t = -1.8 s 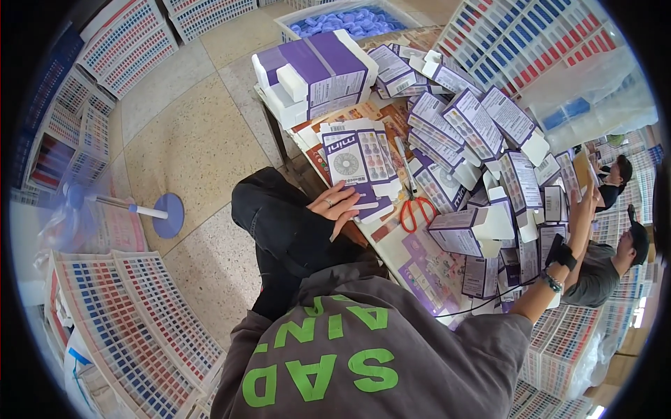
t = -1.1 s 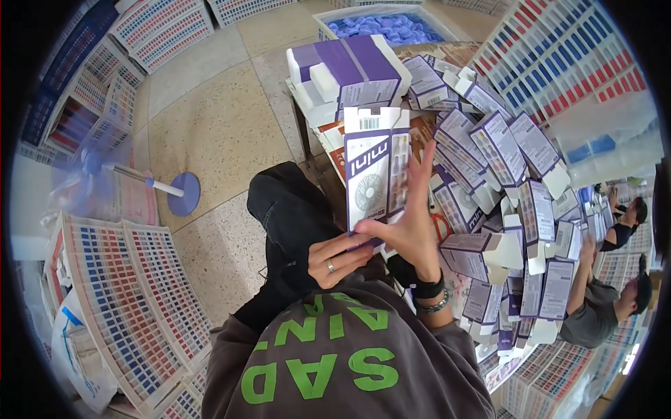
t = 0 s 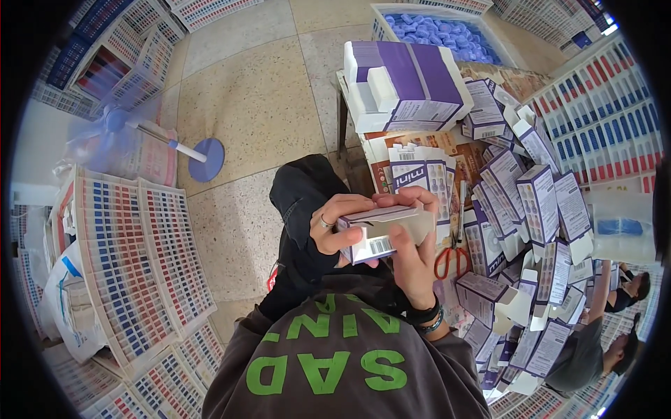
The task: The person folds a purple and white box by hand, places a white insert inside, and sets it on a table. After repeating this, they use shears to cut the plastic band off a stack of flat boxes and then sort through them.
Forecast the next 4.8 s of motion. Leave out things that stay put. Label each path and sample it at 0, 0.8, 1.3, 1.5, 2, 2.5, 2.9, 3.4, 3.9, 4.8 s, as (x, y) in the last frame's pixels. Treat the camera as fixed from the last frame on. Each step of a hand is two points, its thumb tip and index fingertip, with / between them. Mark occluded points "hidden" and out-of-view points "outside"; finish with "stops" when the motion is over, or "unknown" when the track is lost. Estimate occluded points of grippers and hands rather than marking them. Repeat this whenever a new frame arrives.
purple and white box: (385, 230) (362, 241) (362, 271) (358, 300) hidden hidden hidden hidden hidden hidden
purple and white box: (419, 180) (419, 180) (419, 180) (419, 180) (419, 180) (418, 207) (427, 201) (402, 207) (399, 222) (387, 225)
left hand: (365, 261)/(363, 205) (356, 280)/(330, 228) (335, 310)/(331, 249) (321, 332)/(331, 279) (393, 246)/(383, 212) (399, 188)/(390, 168) (411, 249)/(403, 218) (396, 234)/(368, 158) (394, 237)/(402, 206) (363, 239)/(364, 203)
right hand: (412, 226)/(398, 192) (363, 273)/(368, 235) (357, 304)/(366, 264) (350, 329)/(360, 297) unknown

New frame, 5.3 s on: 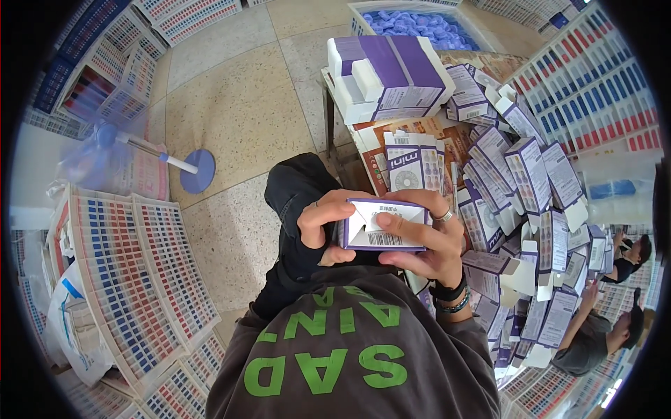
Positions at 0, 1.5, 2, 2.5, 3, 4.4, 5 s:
purple and white box: (413, 171) (431, 189) (421, 170) (411, 192) (385, 198) (635, 258) (588, 243)
purple and white box: hidden hidden hidden (432, 143) (432, 143) (432, 143) (428, 194)
left hand: (346, 253)/(351, 211) (426, 177)/(416, 164) (425, 205)/(384, 134) (416, 201)/(417, 166) (390, 213)/(380, 169) (404, 173)/(401, 128) (400, 154)/(394, 143)
right hand: (375, 263)/(380, 219) (427, 234)/(511, 181) (421, 187)/(484, 133) (450, 158)/(449, 127) (417, 167)/(421, 137) (644, 268)/(646, 275) (416, 210)/(461, 166)

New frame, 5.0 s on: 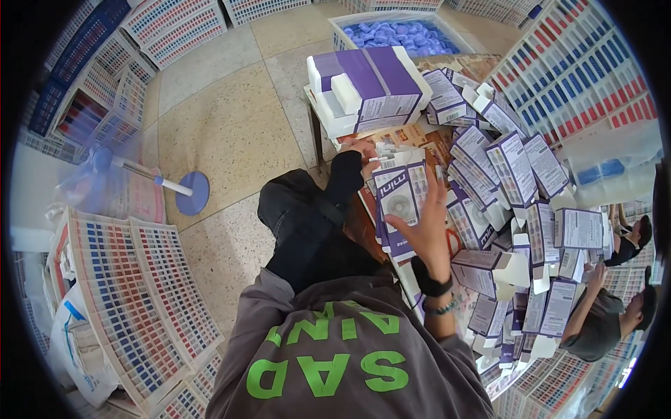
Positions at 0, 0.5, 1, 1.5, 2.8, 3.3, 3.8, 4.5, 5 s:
purple and white box: (404, 201) (429, 136) (413, 138) (430, 131) (337, 235) (281, 361) hidden hidden hidden
purple and white box: hidden hidden hidden hidden (400, 189) (400, 189) (400, 189) (403, 205) (404, 169)
left hand: (378, 166)/(371, 156) (397, 204)/(382, 139) (373, 197)/(346, 147) (394, 202)/(380, 164) (334, 270)/(315, 217) (306, 340)/(297, 296) (366, 234)/(352, 203) (378, 188)/(373, 173) (400, 200)/(376, 127)
right hand: (394, 217)/(434, 172) (386, 186)/(454, 120) (411, 168)/(409, 121) (431, 143)/(416, 126) (349, 263)/(349, 222) (323, 340)/(320, 309) unknown

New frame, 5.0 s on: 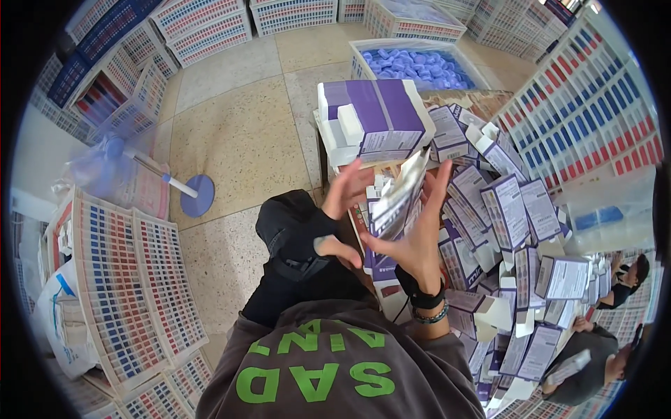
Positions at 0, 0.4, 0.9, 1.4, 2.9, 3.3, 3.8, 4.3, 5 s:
purple and white box: (399, 201) (391, 214) (377, 228) (369, 230) (610, 286) hidden hidden hidden hidden
purple and white box: hidden hidden hidden hidden (371, 249) (364, 252) (322, 221) (296, 224) (246, 238)
left hand: (371, 238)/(358, 167) (380, 240)/(370, 177) (394, 228)/(391, 194) (379, 232)/(367, 190) (355, 233)/(348, 196) (342, 220)/(339, 216) (309, 272)/(275, 201) (279, 248)/(288, 207) (246, 280)/(225, 229)
right hand: (365, 231)/(448, 164) (417, 208)/(433, 149) (430, 184)/(428, 152) (399, 226)/(399, 190) (610, 319)/(609, 327) (373, 308)/(453, 267) (276, 264)/(386, 187) (279, 216)/(309, 156) (236, 253)/(228, 215)

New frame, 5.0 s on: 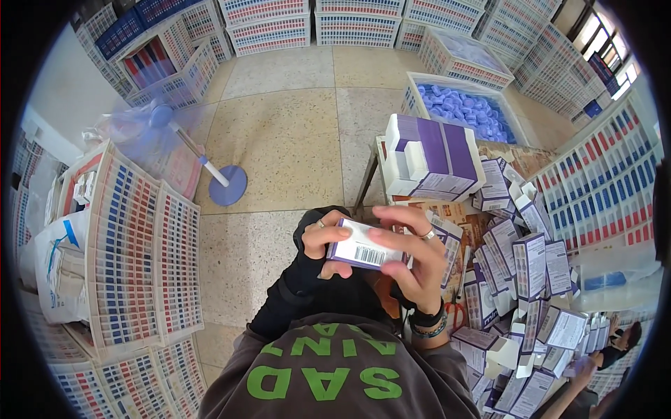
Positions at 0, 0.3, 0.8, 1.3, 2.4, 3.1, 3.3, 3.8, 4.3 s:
purple and white box: (369, 246) (358, 249) (364, 294) hidden hidden hidden hidden hidden hidden
purple and white box: (440, 246) (440, 246) (440, 246) (440, 246) (450, 231) (409, 235) (405, 239) (395, 238) (391, 245)
left hand: (356, 285)/(346, 233) (330, 286)/(321, 224) (321, 323)/(331, 262) (424, 269)/(425, 231) (447, 254)/(440, 197) (419, 247)/(415, 214) (414, 254)/(411, 222) (392, 260)/(387, 221) (384, 262)/(377, 225)
right hand: (378, 259)/(379, 223) (348, 286)/(352, 240) (354, 324)/(364, 291) unknown

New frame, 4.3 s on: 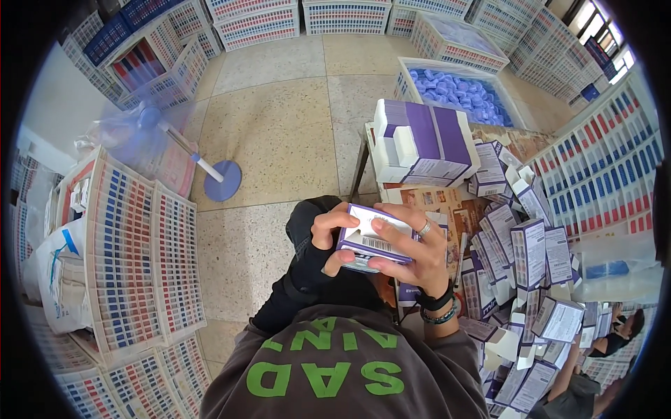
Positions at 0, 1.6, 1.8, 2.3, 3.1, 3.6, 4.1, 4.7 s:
purple and white box: (375, 238) (572, 375) (600, 358) hidden hidden hidden hidden hidden
purple and white box: hidden (413, 279) (413, 279) (429, 278) (431, 237) (412, 242) (390, 250) (363, 284)
left hand: (356, 261)/(347, 221) (386, 292)/(376, 250) (410, 264)/(408, 223) (421, 243)/(423, 238) (399, 266)/(401, 215) (395, 268)/(395, 239) (376, 272)/(369, 235) (344, 294)/(341, 261)

